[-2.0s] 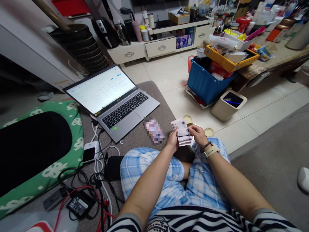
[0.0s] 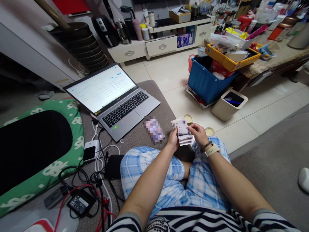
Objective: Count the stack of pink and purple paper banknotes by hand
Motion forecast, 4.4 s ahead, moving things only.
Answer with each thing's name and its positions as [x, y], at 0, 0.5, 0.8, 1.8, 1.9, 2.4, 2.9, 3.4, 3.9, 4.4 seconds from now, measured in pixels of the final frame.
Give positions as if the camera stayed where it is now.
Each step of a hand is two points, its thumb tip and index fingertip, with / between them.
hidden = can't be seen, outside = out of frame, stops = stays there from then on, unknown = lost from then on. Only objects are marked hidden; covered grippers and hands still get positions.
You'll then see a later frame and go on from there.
left hand: [179, 126]/[183, 126] [179, 125]/[183, 126] [179, 126]/[183, 126] [180, 126]/[184, 127] [182, 127]/[183, 127] [180, 126]/[184, 126] [180, 126]/[184, 125] [179, 126]/[183, 126] [179, 126]/[183, 127] [184, 129]/[184, 128]

